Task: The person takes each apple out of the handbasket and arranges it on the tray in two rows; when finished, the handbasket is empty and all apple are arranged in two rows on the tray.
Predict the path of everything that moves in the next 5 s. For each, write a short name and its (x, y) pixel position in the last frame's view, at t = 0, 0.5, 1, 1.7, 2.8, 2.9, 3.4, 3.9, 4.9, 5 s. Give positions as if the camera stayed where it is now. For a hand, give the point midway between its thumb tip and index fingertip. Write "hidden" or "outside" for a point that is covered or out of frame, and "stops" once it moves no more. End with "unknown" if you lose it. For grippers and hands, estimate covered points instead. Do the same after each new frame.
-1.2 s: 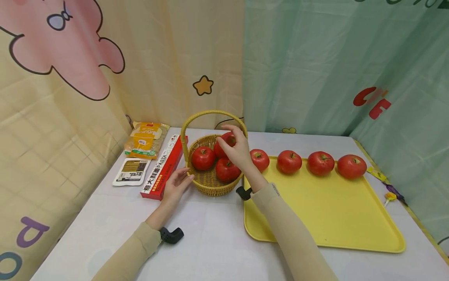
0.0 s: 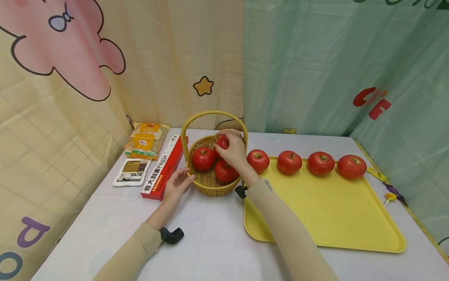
red apple: (227, 144) (224, 146) (223, 146) (219, 146) (259, 196) (261, 201) (261, 207) (264, 205) stops
right hand: (214, 139) (212, 144) (211, 143) (207, 147) (248, 199) (251, 205) (253, 210) (245, 175) (223, 150) (221, 151)

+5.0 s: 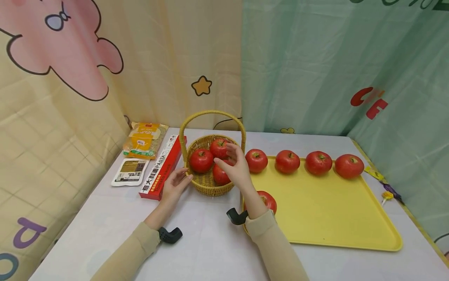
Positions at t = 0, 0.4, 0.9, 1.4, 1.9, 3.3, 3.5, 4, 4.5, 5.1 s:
red apple: (222, 173) (222, 173) (222, 171) (220, 172) (215, 174) (211, 175) (211, 175) (212, 170) (254, 162) (302, 204)
right hand: (219, 151) (217, 154) (215, 158) (213, 162) (209, 168) (203, 173) (203, 173) (206, 167) (250, 157) (297, 199)

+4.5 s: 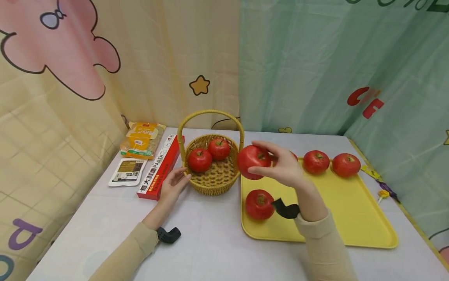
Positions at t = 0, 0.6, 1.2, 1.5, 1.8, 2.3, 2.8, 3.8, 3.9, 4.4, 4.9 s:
red apple: (253, 162) (300, 203) (297, 206) stops
right hand: (249, 156) (295, 198) (289, 193) (260, 160) (227, 139) (207, 143) (202, 149) (199, 152) stops

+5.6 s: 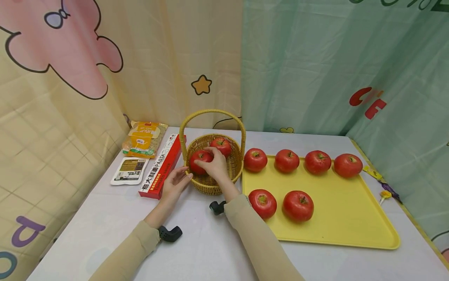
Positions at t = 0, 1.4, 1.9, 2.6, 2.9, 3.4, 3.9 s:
red apple: (201, 162) (200, 164) (200, 164) (200, 164) (201, 163) (257, 156) (330, 182)
right hand: (198, 154) (196, 160) (196, 161) (196, 161) (197, 161) (253, 153) (329, 178)

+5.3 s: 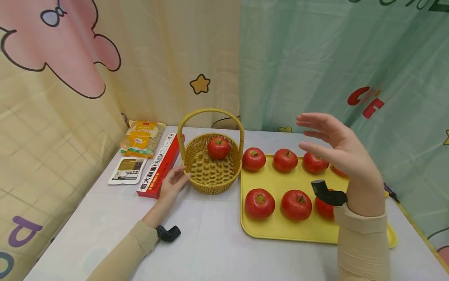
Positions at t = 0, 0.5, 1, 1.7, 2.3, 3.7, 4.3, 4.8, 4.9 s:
right hand: (303, 132) (231, 116) (214, 131) (211, 140) (213, 140) (211, 140) (210, 142) stops

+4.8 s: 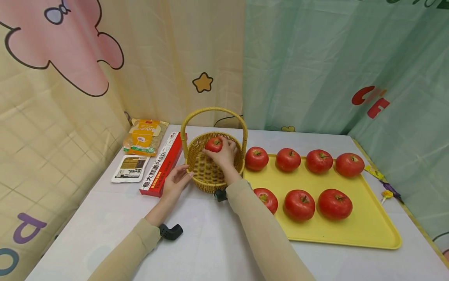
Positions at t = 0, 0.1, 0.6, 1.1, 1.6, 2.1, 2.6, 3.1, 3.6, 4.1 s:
red apple: (215, 146) (214, 146) (214, 147) (211, 150) (208, 154) (205, 157) (204, 159) (204, 161) (205, 163) (227, 152)
right hand: (211, 143) (211, 143) (212, 144) (209, 146) (205, 151) (199, 154) (197, 160) (197, 162) (197, 163) (221, 154)

